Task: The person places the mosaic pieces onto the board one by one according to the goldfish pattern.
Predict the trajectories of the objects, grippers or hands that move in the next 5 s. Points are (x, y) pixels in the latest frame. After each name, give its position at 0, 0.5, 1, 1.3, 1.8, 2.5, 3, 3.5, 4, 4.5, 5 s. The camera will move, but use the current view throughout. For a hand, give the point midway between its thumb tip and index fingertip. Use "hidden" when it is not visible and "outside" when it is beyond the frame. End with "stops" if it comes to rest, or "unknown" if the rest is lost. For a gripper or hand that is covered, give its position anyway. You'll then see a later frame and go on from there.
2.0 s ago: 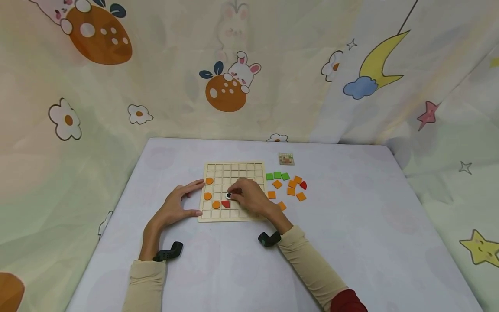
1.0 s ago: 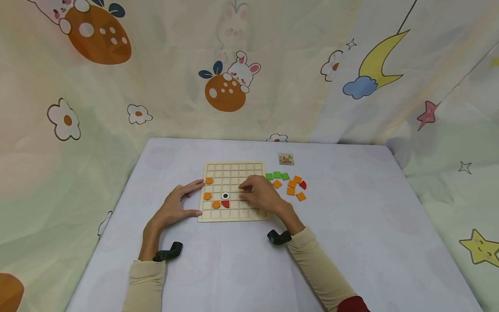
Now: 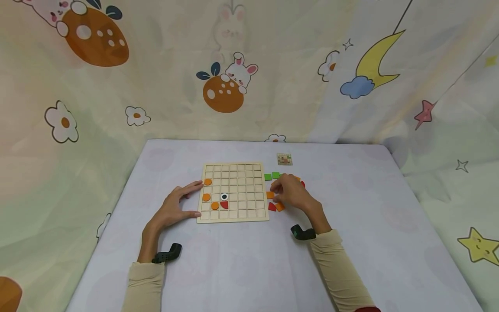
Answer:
orange square tile: (271, 195) (270, 194) (270, 193) (268, 192) (259, 189) (240, 188) (231, 188) (227, 189) stops
right hand: (274, 196) (274, 195) (274, 194) (271, 194) (261, 191) (243, 189) (233, 189) (229, 190) stops

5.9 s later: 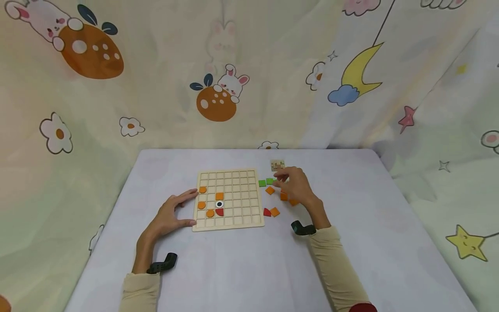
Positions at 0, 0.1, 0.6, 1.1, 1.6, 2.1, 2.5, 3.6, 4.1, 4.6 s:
red quarter-circle tile: (295, 189) (295, 189) (296, 189) (296, 188) (297, 187) (289, 184) (281, 184) (238, 185) (226, 186) (219, 188)
right hand: (275, 181) (283, 182) (296, 190) (296, 190) (297, 189) (289, 186) (282, 186) (238, 187) (226, 187) (220, 186)

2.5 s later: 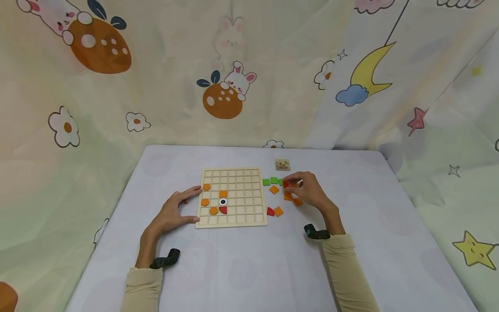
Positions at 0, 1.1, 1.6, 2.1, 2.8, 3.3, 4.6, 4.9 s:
red quarter-circle tile: (286, 184) (242, 183) (230, 184) (223, 186) stops
right hand: (286, 186) (242, 186) (231, 185) (224, 184) (223, 187) (224, 187) (234, 190) (258, 188)

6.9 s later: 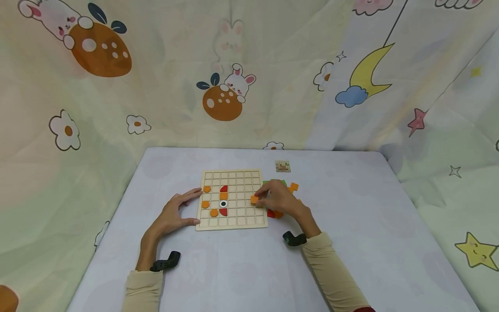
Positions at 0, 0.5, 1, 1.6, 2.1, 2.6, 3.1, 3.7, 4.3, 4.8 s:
orange square tile: (254, 199) (243, 206) (237, 210) (234, 211) stops
orange square tile: (278, 214) (278, 214) (278, 214) (278, 214) (278, 214) (278, 214) (278, 214) (278, 214) (280, 212) (268, 203)
right hand: (256, 202) (246, 209) (239, 213) (237, 213) (234, 214) (252, 207) (276, 204) (282, 211) (283, 213) (270, 207)

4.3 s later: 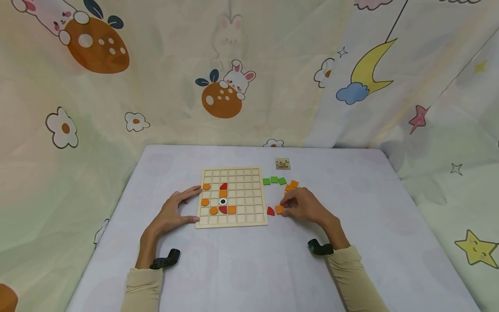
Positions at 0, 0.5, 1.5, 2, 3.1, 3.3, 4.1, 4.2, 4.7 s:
orange square tile: (280, 210) (267, 201) (238, 200) (236, 200) stops
right hand: (283, 211) (270, 205) (240, 202) (239, 201) (233, 202) (238, 198) (293, 201) (296, 202) (298, 204)

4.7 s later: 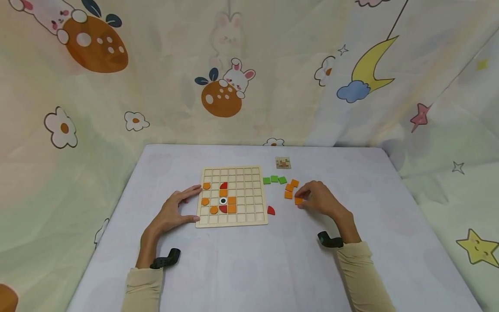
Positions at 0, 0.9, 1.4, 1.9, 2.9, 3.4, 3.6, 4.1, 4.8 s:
orange square tile: (299, 201) (287, 194) (278, 199) (268, 195) (237, 193) (232, 192) stops
right hand: (298, 203) (287, 197) (279, 201) (269, 197) (237, 194) (234, 194) (233, 195) (242, 189) (287, 182)

